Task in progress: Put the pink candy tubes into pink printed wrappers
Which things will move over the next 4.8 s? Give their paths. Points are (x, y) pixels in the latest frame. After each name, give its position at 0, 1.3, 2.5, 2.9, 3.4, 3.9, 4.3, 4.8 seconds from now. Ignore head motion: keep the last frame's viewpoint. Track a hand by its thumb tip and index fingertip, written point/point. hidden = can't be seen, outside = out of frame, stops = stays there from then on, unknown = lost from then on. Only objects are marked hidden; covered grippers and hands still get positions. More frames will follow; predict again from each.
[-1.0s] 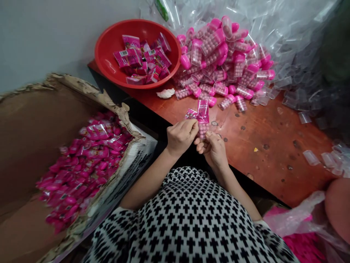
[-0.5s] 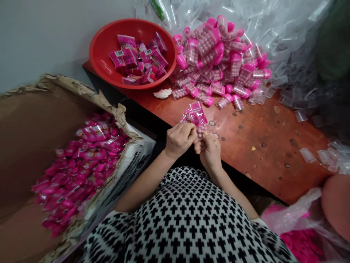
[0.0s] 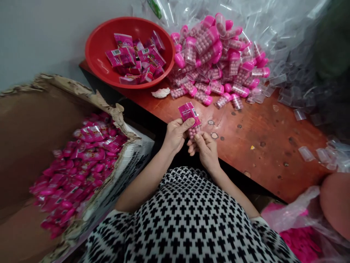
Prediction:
pink printed wrapper: (189, 115) (171, 120) hidden hidden hidden hidden hidden hidden
pink-capped candy tube: (223, 100) (223, 100) (223, 100) (226, 100) (218, 115) (196, 130) (198, 128) (200, 125)
pink printed wrapper: (187, 116) (187, 116) (192, 118) (192, 119) (187, 118) (187, 117) (190, 111) (196, 109)
left hand: (197, 119)/(196, 123) (170, 120)/(177, 127) (192, 119)/(189, 109) (193, 119)/(190, 122) (176, 110)/(176, 116) (187, 112)/(187, 120) (196, 116)/(194, 123) (201, 116)/(199, 122)
right hand: (196, 134)/(193, 137) (195, 132)/(197, 132) (197, 113)/(201, 107) (220, 96)/(224, 102) (214, 114)/(216, 114) (193, 134)/(197, 133) (194, 134)/(198, 132) (195, 132)/(199, 131)

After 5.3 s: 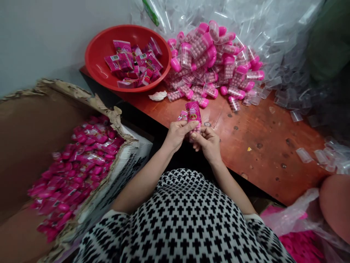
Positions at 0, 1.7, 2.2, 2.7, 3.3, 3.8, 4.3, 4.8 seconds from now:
pink printed wrapper: (183, 115) (183, 115) (183, 115) (183, 115) (186, 119) (186, 119) (183, 120) (173, 119)

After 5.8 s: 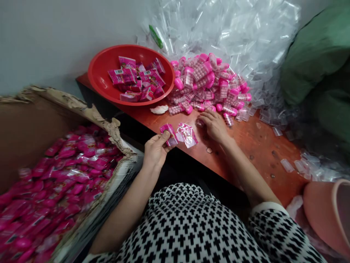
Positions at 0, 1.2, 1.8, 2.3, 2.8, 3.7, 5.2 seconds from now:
pink-capped candy tube: (201, 119) (186, 142) (189, 141) (190, 140) (194, 144) hidden hidden
pink printed wrapper: (168, 134) (171, 130) (180, 126) (187, 123) (191, 130) hidden hidden
pink-capped candy tube: (227, 119) (227, 119) (227, 119) (227, 119) (227, 119) (227, 119) (197, 144)
pink printed wrapper: (187, 134) (187, 134) (187, 134) (187, 134) (187, 134) (188, 134) (177, 131)
left hand: (172, 132)/(169, 136) (169, 126)/(171, 129) (186, 129)/(184, 130) (193, 130)/(191, 135) (198, 139)/(196, 143) (191, 140)/(193, 137) (176, 127)/(176, 130)
right hand: (205, 120)/(198, 117) (183, 151)/(187, 149) (186, 149)/(189, 146) (189, 148)/(191, 146) (192, 141)/(199, 139) (201, 134)/(203, 137) (197, 148)/(202, 147)

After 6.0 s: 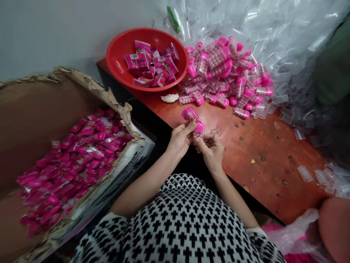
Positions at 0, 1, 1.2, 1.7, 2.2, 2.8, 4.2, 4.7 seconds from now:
pink-capped candy tube: (242, 113) (242, 113) (242, 113) (242, 113) (242, 113) (246, 111) (200, 137) (200, 137)
left hand: (198, 122)/(195, 125) (200, 128)/(199, 132) (196, 131)/(195, 134) (199, 135)/(198, 124) (203, 134)/(202, 124) (199, 127)/(193, 130) (189, 118)/(192, 125) (202, 124)/(198, 130)
right hand: (197, 138)/(202, 139) (199, 138)/(203, 133) (196, 135)/(200, 133) (218, 132)/(218, 133) (208, 123)/(211, 120) (233, 112)/(234, 110) (198, 141)/(202, 136) (198, 141)/(209, 132)

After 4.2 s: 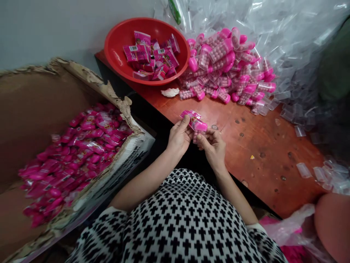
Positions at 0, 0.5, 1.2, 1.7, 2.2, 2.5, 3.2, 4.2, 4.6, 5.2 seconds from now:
pink printed wrapper: (190, 118) (193, 116) (199, 113) (200, 117) (200, 119) (193, 119) hidden hidden hidden hidden
pink-capped candy tube: (224, 96) (224, 96) (224, 96) (224, 96) (224, 96) (224, 96) (224, 96) (225, 96) (216, 118) (212, 124)
pink printed wrapper: hidden hidden hidden (189, 119) (189, 119) (191, 119) (193, 119) (190, 121) (187, 118) (183, 117)
left hand: (189, 113)/(192, 120) (202, 118)/(198, 124) (207, 124)/(203, 127) (208, 126)/(205, 130) (208, 127)/(205, 131) (200, 127)/(199, 130) (193, 121)/(195, 118) (192, 119)/(188, 124) (187, 117)/(185, 118) (180, 113)/(181, 114)
right hand: (198, 135)/(202, 131) (198, 136)/(209, 127) (199, 134)/(210, 121) (200, 134)/(210, 123) (205, 132)/(212, 128) (198, 130)/(204, 127) (209, 124)/(210, 127) (219, 101)/(221, 92) (231, 111)/(232, 108) (215, 125)/(213, 123)

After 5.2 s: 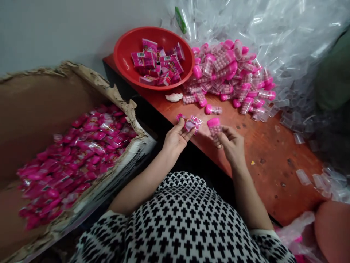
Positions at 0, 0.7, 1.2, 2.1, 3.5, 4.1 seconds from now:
pink-capped candy tube: (215, 129) (201, 134) (200, 134) hidden hidden hidden
pink printed wrapper: (186, 122) (194, 118) (195, 115) (189, 121) hidden hidden
pink-capped candy tube: (213, 110) (213, 110) (213, 110) (213, 110) (214, 110) (209, 132)
pink printed wrapper: (196, 122) (196, 122) (196, 122) (196, 122) (196, 130) (185, 122)
left hand: (184, 118)/(185, 119) (196, 120)/(194, 123) (203, 122)/(198, 130) (193, 127)/(192, 131) (196, 131)/(194, 133) (185, 116)/(184, 120)
right hand: (217, 131)/(216, 129) (202, 139)/(202, 134) (202, 137)/(201, 134) (203, 135)/(206, 131) (213, 114)/(211, 109) (206, 134)/(207, 135)

